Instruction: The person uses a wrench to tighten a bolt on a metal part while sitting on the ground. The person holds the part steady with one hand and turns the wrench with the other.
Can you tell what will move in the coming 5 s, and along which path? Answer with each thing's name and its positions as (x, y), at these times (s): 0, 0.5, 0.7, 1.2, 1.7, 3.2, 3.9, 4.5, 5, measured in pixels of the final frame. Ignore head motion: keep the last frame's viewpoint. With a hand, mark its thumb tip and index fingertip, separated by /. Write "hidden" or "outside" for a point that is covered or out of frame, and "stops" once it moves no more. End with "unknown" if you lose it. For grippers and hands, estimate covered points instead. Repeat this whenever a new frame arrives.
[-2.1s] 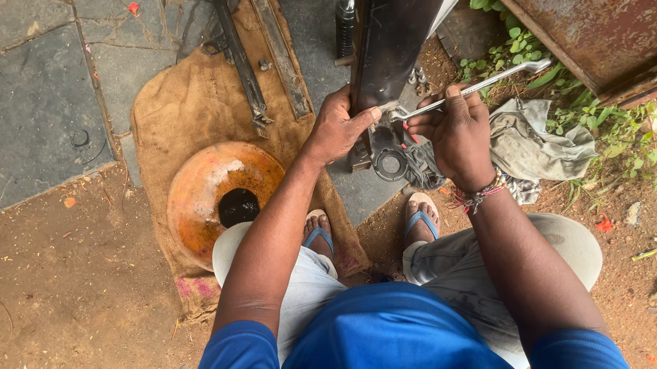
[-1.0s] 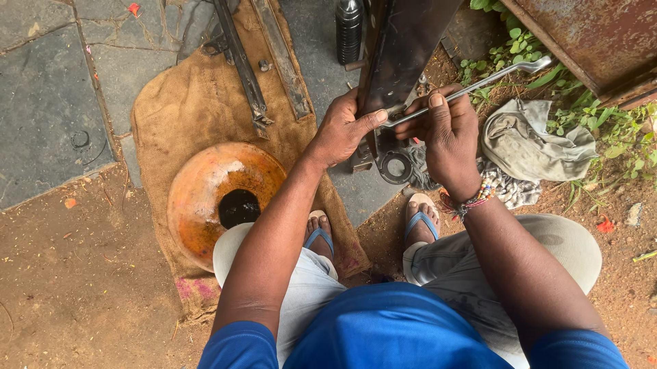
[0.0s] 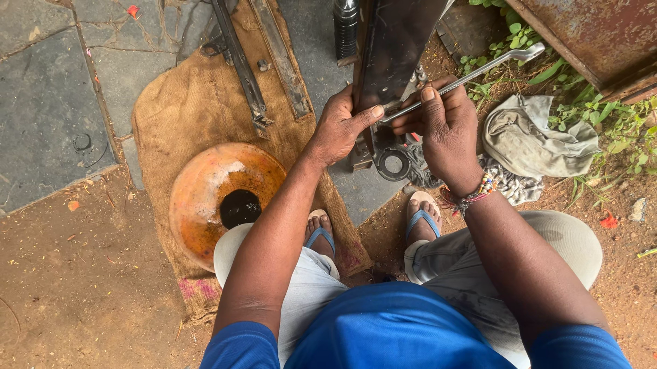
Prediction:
silver ring wrench: (461, 81) (463, 79) (463, 77) (453, 75) (434, 52) (452, 57) (447, 53) (437, 49) (430, 60)
long black metal part: (390, 59) (390, 57) (385, 54) (375, 52) (347, 34) (357, 29) (372, 22) (400, 40) (405, 63)
left hand: (382, 109)/(381, 96) (395, 125)/(383, 87) (400, 116)/(369, 61) (392, 114)/(369, 53) (385, 105)/(364, 62) (404, 98)/(345, 57) (405, 100)/(343, 57) (420, 100)/(375, 53) (417, 102)/(387, 40)
right hand: (430, 89)/(424, 92) (428, 88)/(425, 95) (420, 90)/(418, 97) (550, 81)/(495, 83) (620, 5)/outside outside outside outside (435, 48)/(442, 46)

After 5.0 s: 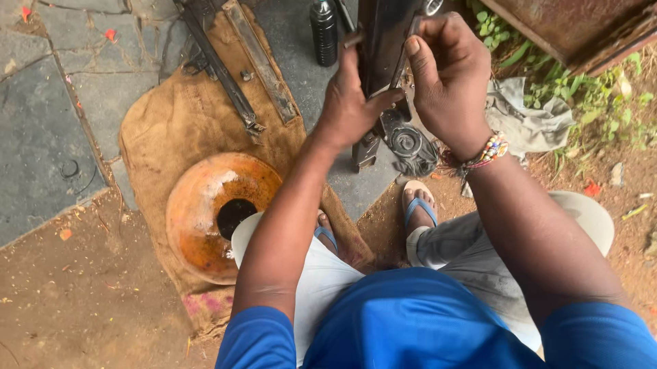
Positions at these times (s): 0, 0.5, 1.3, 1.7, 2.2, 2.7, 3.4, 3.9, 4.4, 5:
silver ring wrench: (409, 46) (409, 72) (479, 73) (457, 85) (468, 91) (433, 80) (453, 89) (468, 71) (473, 70) (456, 79)
long black metal part: (385, 53) (389, 59) (386, 59) (392, 61) (413, 65) (400, 59) (391, 60) (400, 60) (377, 56) (384, 55)
left hand: (400, 89)/(366, 33) (381, 91)/(375, 68) (383, 91)/(380, 67) (384, 97)/(380, 73) (394, 101)/(391, 70) (388, 96)/(382, 61) (385, 97)/(379, 78) (389, 98)/(386, 76) (378, 91)/(373, 73) (381, 96)/(375, 80)
right hand: (412, 34)/(419, 31) (392, 68)/(400, 81) (500, 49)/(477, 66) (473, 68)/(459, 79) (477, 71)/(465, 80) (417, 78)/(417, 90) (471, 72)/(454, 85) (454, 66)/(444, 78) (471, 62)/(458, 74) (464, 65)/(452, 75)

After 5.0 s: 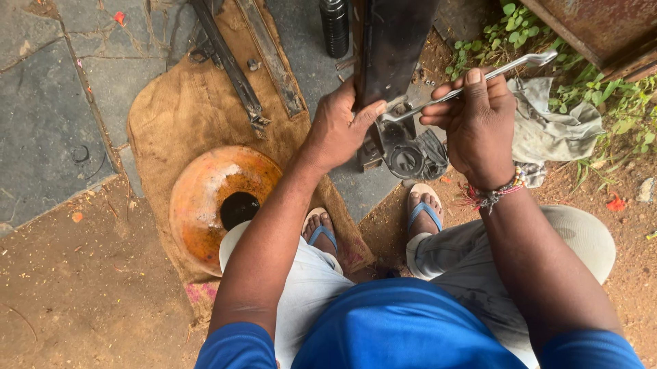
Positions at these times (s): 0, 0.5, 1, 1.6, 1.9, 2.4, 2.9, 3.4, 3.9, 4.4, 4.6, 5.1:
silver ring wrench: (470, 85) (432, 91) (471, 82) (462, 83) (479, 80) (450, 83) (477, 82) (478, 73) (491, 75) (474, 82) (464, 87) (478, 71)
long black metal part: (390, 57) (399, 57) (399, 61) (409, 61) (405, 59) (406, 59) (401, 58) (405, 60) (408, 61) (405, 60) (402, 59) (407, 61)
left hand: (384, 102)/(379, 83) (389, 101)/(382, 88) (389, 104)/(382, 87) (394, 105)/(390, 87) (394, 104)/(386, 84) (394, 103)/(387, 83) (392, 100)/(385, 81) (393, 103)/(387, 83) (397, 102)/(389, 86) (393, 102)/(387, 87) (393, 103)/(385, 86) (397, 99)/(392, 82)
right hand: (479, 72)/(465, 81) (406, 95)/(408, 103) (478, 71)/(458, 84) (437, 87)/(433, 98) (482, 70)/(464, 83) (425, 94)/(424, 103) (483, 72)/(465, 82) (458, 68)/(450, 77) (469, 76)/(460, 84) (483, 70)/(465, 82) (475, 74)/(459, 85) (446, 78)/(439, 84)

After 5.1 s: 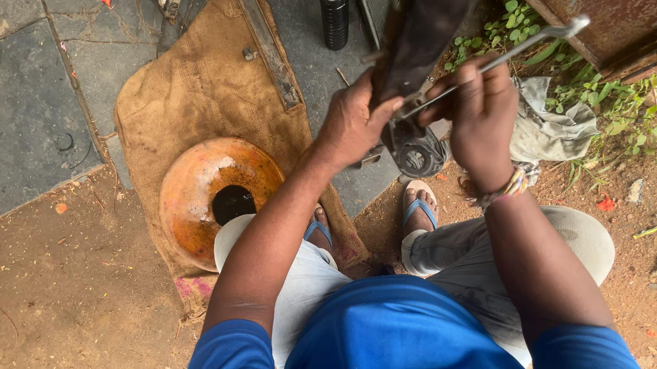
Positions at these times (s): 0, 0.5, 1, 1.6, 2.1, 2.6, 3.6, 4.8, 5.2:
silver ring wrench: (487, 68) (419, 115) (418, 135) (475, 74) (473, 75) (472, 82) (475, 80) (485, 77) (416, 110)
long black metal part: (413, 55) (435, 59) (424, 63) (399, 62) (419, 65) (405, 65) (401, 63) (409, 63) (422, 66)
left hand: (400, 95)/(396, 77) (419, 110)/(409, 83) (412, 109)/(401, 93) (394, 95)/(388, 81) (406, 104)/(401, 85) (399, 100)/(392, 84) (396, 97)/(390, 83) (401, 100)/(394, 85) (406, 103)/(399, 93)
right hand: (453, 75)/(446, 80) (406, 116)/(413, 119) (403, 130)/(407, 130) (472, 72)/(454, 83) (436, 93)/(430, 104) (475, 76)/(455, 87) (473, 75)/(454, 87) (476, 77)/(457, 88) (413, 108)/(417, 113)

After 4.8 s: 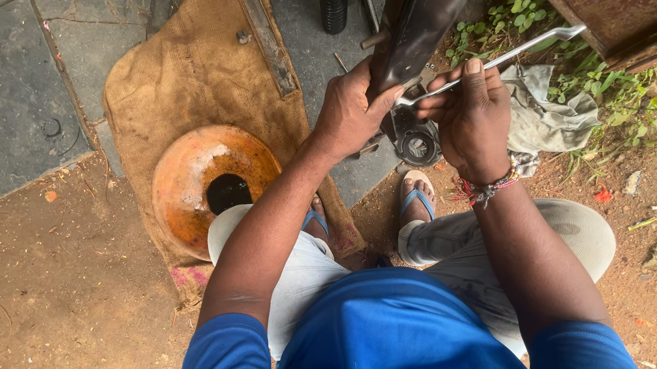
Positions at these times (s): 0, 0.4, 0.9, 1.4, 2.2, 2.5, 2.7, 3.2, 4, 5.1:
silver ring wrench: (489, 65) (416, 99) (494, 58) (490, 62) (498, 64) (495, 73) (492, 90) (472, 78) (513, 67) (493, 67)
long black metal part: (411, 49) (424, 52) (410, 48) (424, 49) (418, 50) (424, 51) (431, 49) (411, 48) (430, 49) (416, 50)
left hand: (401, 88)/(394, 73) (407, 91)/(399, 80) (401, 87)/(395, 69) (408, 94)/(403, 72) (405, 92)/(399, 68) (408, 96)/(405, 72) (411, 95)/(408, 80) (401, 89)/(396, 73) (409, 95)/(407, 75) (403, 91)/(398, 72)
right hand: (479, 65)/(459, 76) (414, 97)/(418, 102) (488, 57)/(464, 74) (453, 79)/(445, 88) (477, 64)/(459, 75) (451, 83)/(441, 94) (456, 91)/(448, 97) (479, 67)/(458, 81) (476, 75)/(460, 91) (488, 63)/(467, 81)

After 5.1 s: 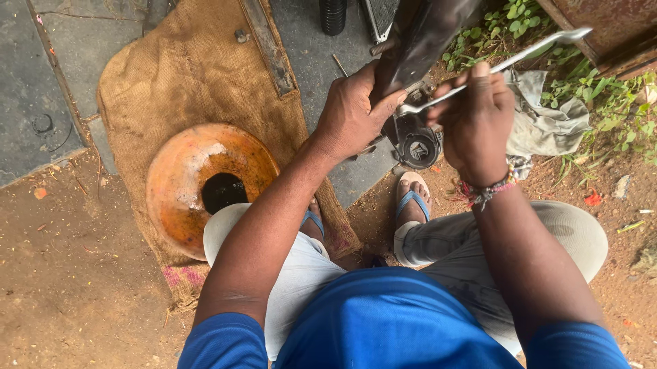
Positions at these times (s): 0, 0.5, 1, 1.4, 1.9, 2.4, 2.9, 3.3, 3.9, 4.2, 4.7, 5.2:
silver ring wrench: (493, 70) (494, 69) (487, 73) (496, 72) (500, 68) (466, 80) (480, 63) (498, 68) (483, 70) (506, 71) (480, 76) (502, 69)
long black metal part: (417, 51) (428, 52) (409, 49) (422, 53) (401, 48) (410, 50) (415, 51) (417, 49) (417, 48) (405, 45) (408, 44) (420, 46)
right hand: (488, 66)/(466, 83) (457, 80)/(448, 91) (485, 67)/(463, 81) (469, 72)/(452, 86) (492, 63)/(467, 78) (472, 69)/(452, 81) (447, 74)/(438, 86) (478, 70)/(459, 82) (449, 83)/(440, 90) (485, 69)/(463, 81) (472, 68)/(452, 80) (486, 68)/(464, 81)

